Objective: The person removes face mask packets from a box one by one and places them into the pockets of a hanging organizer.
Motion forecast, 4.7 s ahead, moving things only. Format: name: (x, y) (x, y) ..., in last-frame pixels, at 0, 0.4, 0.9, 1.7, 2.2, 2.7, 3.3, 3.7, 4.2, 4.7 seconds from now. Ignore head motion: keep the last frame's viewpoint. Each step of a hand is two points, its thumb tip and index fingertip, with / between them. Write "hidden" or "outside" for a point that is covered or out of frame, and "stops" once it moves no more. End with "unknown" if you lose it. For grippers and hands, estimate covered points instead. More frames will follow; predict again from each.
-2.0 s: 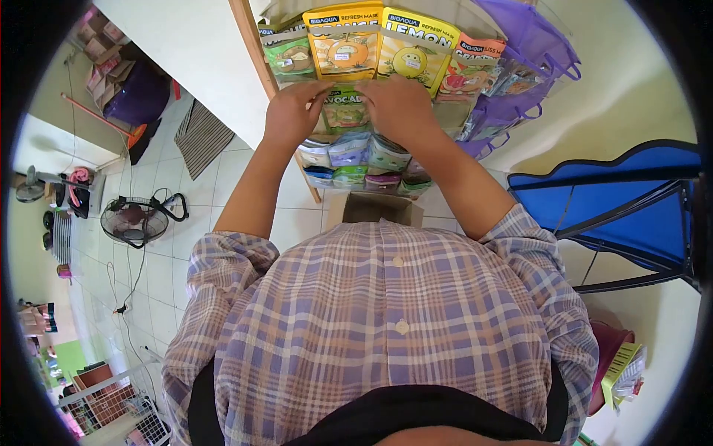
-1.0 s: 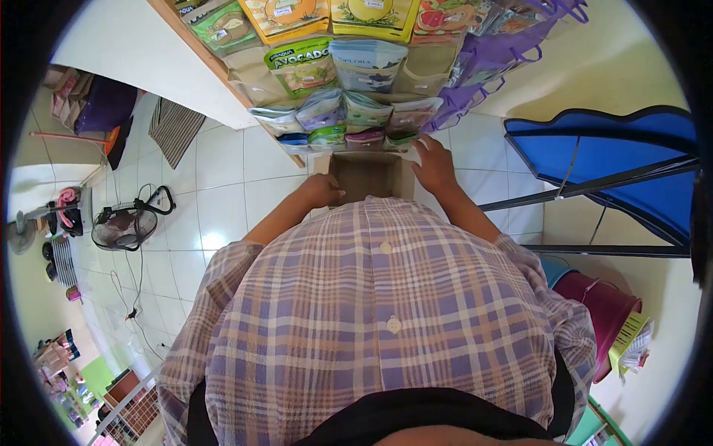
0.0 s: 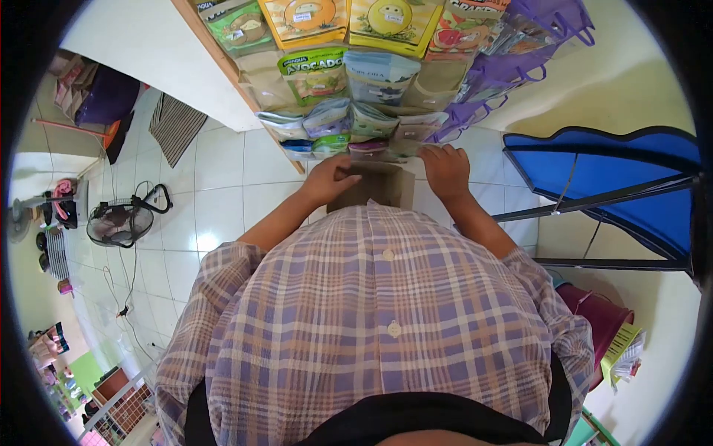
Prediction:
green aloe face mask packets: (403, 151) (429, 155) (460, 58) (443, 62) (439, 58) (453, 58) (453, 77) (443, 94) stops
left hand: (357, 179)/(351, 164) (406, 152)/(407, 143) (432, 49)/(427, 43) (406, 51)/(392, 47) (399, 52)/(389, 50) (405, 49)/(392, 48) (418, 62)/(419, 49) (413, 83)/(420, 74) (382, 159)/(389, 145) (308, 180)/(300, 173)
right hand: (427, 158)/(422, 151) (451, 145)/(443, 135) (468, 71)/(468, 56) (453, 77)/(451, 64) (453, 81)/(453, 71) (455, 84)/(454, 70) (462, 64)/(462, 62) (452, 76)/(454, 69) (433, 130)/(444, 127) (406, 161)/(407, 151)

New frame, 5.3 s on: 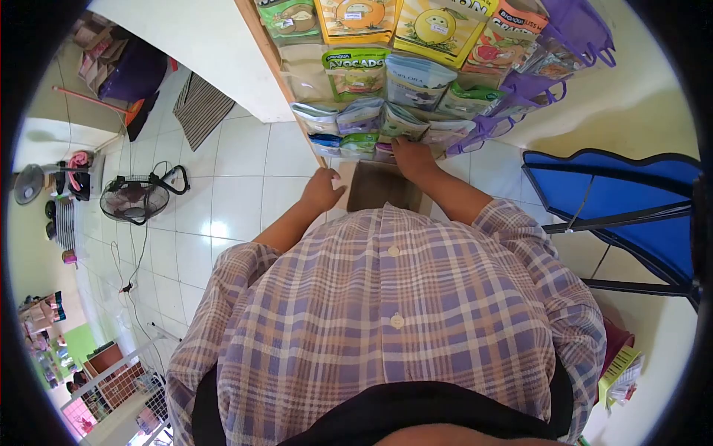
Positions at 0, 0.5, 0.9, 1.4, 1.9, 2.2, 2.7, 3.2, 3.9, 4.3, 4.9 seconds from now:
blue blueberry face mask packets: (325, 143) (335, 142) (331, 144) (335, 150) (339, 149) (339, 149) (332, 150) (309, 86) (296, 33) (291, 35) (291, 37)
left hand: (344, 189)/(337, 177) (325, 151)/(329, 138) (322, 149)/(322, 148) (323, 152)/(326, 151) (329, 159)/(336, 151) (329, 149)/(327, 137) (313, 139)/(311, 129) (271, 72)/(280, 72) (307, 44)/(285, 33) (301, 45)/(281, 36) (291, 47)/(287, 42)
right hand: (400, 153)/(397, 145) (407, 166)/(400, 151) (406, 168)/(401, 154) (353, 166)/(344, 147) (356, 156)/(357, 158) (359, 148)/(358, 147) (362, 131)/(361, 123) (343, 63)/(338, 62) (317, 25)/(317, 17) (325, 53)/(334, 27) (337, 56)/(333, 37)

